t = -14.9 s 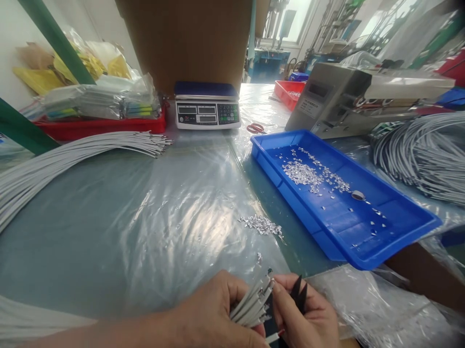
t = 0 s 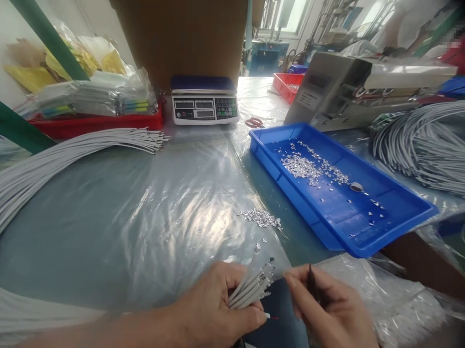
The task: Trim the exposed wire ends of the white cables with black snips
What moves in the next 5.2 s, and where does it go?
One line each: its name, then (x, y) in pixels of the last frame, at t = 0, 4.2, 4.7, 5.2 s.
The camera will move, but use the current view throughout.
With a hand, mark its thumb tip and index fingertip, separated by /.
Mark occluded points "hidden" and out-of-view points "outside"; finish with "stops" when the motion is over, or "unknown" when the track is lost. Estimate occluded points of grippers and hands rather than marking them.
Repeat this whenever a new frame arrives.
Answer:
bundle of white cables: (248, 290) (253, 298) (250, 296) (250, 293)
black snips: hidden (304, 345) (308, 315) (311, 289)
left hand: (265, 314)/(255, 321) (260, 345)/(241, 335) (266, 338)/(256, 346) (261, 319)/(252, 325)

